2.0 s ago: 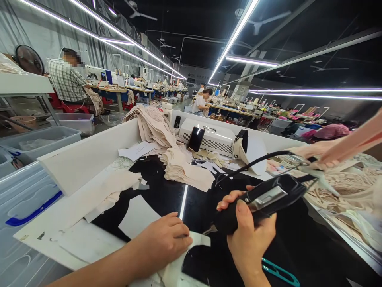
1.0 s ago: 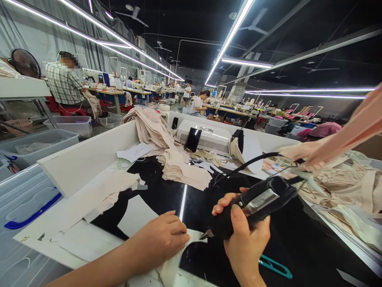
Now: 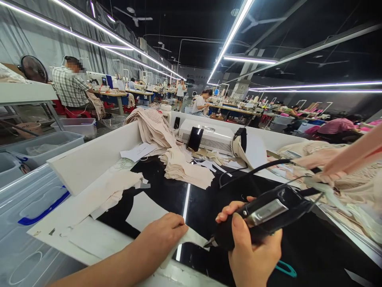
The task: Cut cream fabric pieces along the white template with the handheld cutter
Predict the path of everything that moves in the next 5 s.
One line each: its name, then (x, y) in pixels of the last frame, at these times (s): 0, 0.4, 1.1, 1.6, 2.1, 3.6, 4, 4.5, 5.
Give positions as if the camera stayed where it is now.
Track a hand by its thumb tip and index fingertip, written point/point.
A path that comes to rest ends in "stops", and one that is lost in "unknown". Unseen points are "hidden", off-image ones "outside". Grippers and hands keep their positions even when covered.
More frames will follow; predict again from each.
black handheld electric cutter: (263, 217) (262, 221) (262, 222) (260, 221) (244, 203) (239, 207) (238, 207) (241, 207) (233, 198)
left hand: (170, 236)/(187, 235) (173, 237)/(184, 237) (186, 260)/(190, 240) outside/(195, 245) outside/(195, 246) (175, 236)/(182, 233) (173, 236)/(180, 237) (176, 245)/(184, 240) (176, 245)/(185, 242)
right hand: (231, 207)/(249, 202) (230, 212)/(247, 205) (228, 213)/(247, 207) (228, 214)/(245, 206) (217, 197)/(233, 191) (211, 205)/(226, 201) (211, 204)/(227, 201) (213, 204)/(229, 197) (209, 194)/(221, 191)

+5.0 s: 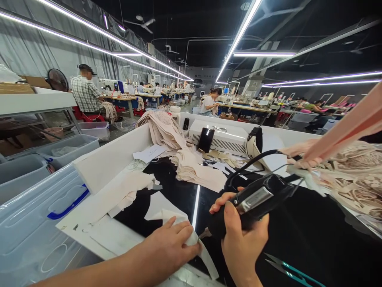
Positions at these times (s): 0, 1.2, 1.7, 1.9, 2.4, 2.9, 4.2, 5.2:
black handheld electric cutter: (252, 203) (235, 188) (271, 210) (275, 219) (265, 215) (263, 215) (257, 200) (258, 210)
cream fabric piece: (193, 238) (193, 243) (189, 229) (190, 228) (188, 229) (182, 220) (188, 226) (190, 232)
white template: (159, 204) (159, 204) (146, 219) (145, 221) (141, 227) (146, 232) (140, 228) (137, 229)
left hand: (189, 249)/(199, 246) (176, 238)/(193, 240) (180, 237)/(179, 232) (182, 238)/(179, 232) (178, 236)/(174, 236) (195, 254)/(199, 258) (192, 254)/(200, 253) (194, 256)/(193, 249)
right hand: (224, 197)/(238, 195) (213, 187)/(224, 185) (238, 205)/(251, 197) (241, 214)/(254, 203) (233, 210)/(247, 201) (233, 211)/(248, 202) (228, 196)/(244, 191) (225, 207)/(240, 198)

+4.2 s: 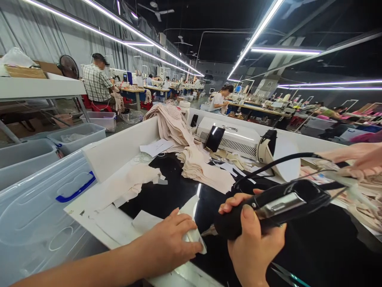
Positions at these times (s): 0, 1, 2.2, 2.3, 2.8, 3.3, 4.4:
black handheld electric cutter: (273, 207) (274, 218) (272, 213) (270, 213) (264, 207) (274, 217) (271, 211)
cream fabric piece: (191, 223) (192, 229) (195, 236) (195, 237) (195, 242) (186, 260) (186, 263)
white template: (146, 222) (143, 223) (144, 226) (145, 226) (147, 233) hidden hidden
left hand: (194, 251)/(201, 250) (196, 253)/(195, 246) (194, 260)/(198, 249) (195, 261)/(198, 249) (201, 272)/(202, 250) (194, 230)/(201, 234) (187, 262)/(197, 244)
right hand: (240, 199)/(257, 195) (237, 211)/(252, 203) (237, 205)/(254, 199) (235, 204)/(252, 199) (232, 200)/(249, 195) (237, 209)/(254, 202) (237, 203)/(255, 199)

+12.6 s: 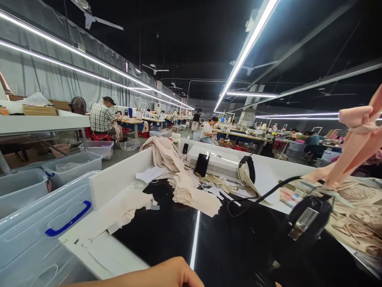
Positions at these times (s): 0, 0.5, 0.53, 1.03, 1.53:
cream fabric piece: hidden (188, 266) (186, 262) (192, 200) (194, 191)

